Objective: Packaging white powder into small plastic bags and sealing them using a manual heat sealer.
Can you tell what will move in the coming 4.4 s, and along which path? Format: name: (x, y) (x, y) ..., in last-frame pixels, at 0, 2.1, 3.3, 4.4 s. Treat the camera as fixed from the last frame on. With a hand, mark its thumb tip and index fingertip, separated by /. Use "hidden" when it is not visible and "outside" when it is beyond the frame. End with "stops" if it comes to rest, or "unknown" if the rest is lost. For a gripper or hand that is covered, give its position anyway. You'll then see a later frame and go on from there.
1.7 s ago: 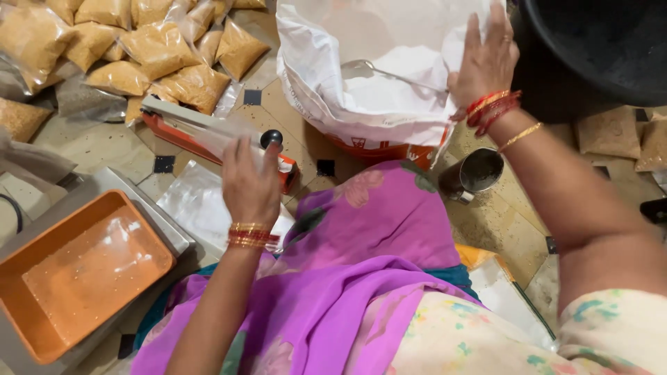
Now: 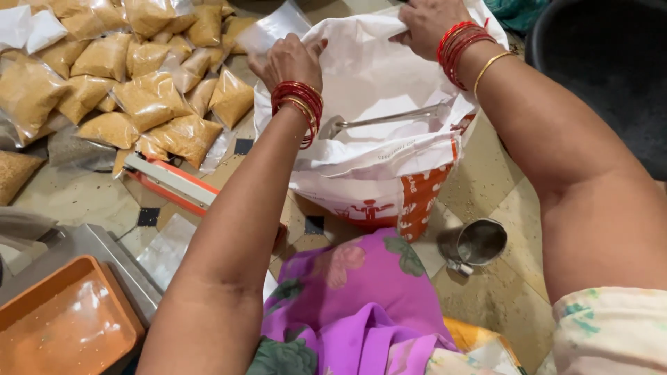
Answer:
large white and orange sack of powder: (380, 120) (345, 121) (354, 152) (354, 152)
small clear plastic bag: (273, 29) hidden (274, 95) (286, 120)
left hand: (322, 40)/(295, 47) (306, 31)/(271, 33) (321, 161)/(290, 106) (294, 151)/(297, 128)
right hand: (392, 44)/(406, 21) (351, 245)/(354, 212) (408, 134)/(398, 135) (415, 126)/(416, 118)

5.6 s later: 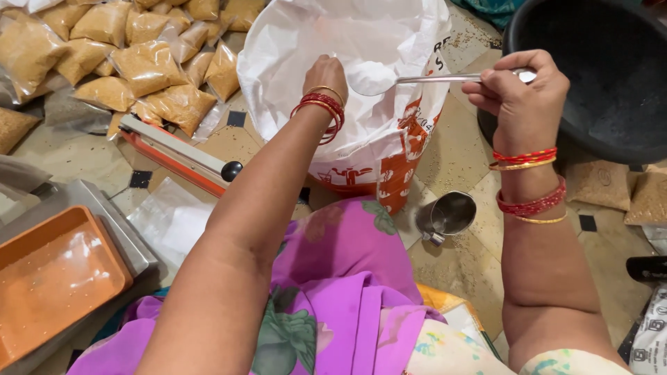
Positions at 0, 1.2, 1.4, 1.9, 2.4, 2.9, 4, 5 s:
long steel ladle: (438, 78) (387, 73) (387, 75) (380, 53) (370, 87) (392, 72) (389, 36) (394, 15)
small clear plastic bag: hidden (318, 70) (320, 73) (316, 70) (317, 73) (315, 72) (344, 70) (330, 55)
left hand: (332, 77)/(337, 76) (305, 57)/(304, 50) (305, 57)/(303, 52) (302, 61)/(301, 53) (301, 60)/(301, 54) (298, 63)/(298, 49) (334, 73)/(330, 69) (323, 69)/(318, 58)
right hand: (490, 70)/(497, 63) (408, 61)/(406, 55) (407, 64)/(401, 58) (387, 65)/(382, 64) (385, 78)/(377, 78) (427, 64)/(417, 60) outside/(410, 7) outside

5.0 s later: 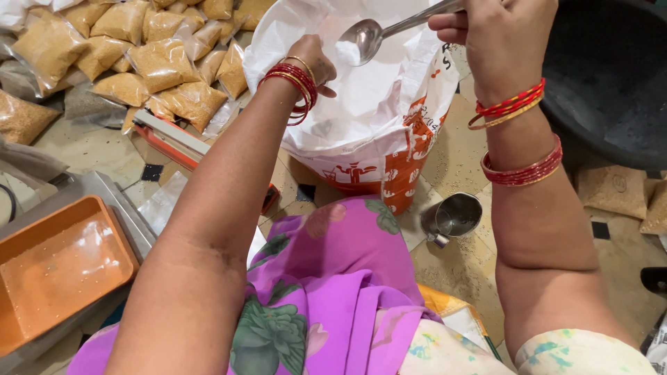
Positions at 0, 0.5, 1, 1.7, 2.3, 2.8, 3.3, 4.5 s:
long steel ladle: (409, 23) (428, 57) (406, 72) (425, 62) (424, 48) (423, 31) (233, 168) hidden
small clear plastic bag: (342, 60) (325, 44) (146, 149) (91, 237) (83, 259) stops
left hand: (334, 73)/(329, 62) (312, 35)/(307, 13) (129, 109)/(126, 120) (99, 239)/(77, 222) outside outside outside outside
right hand: outside/(461, 1) (464, 44)/(454, 40) (424, 62)/(420, 56) (451, 51)/(441, 62) unknown

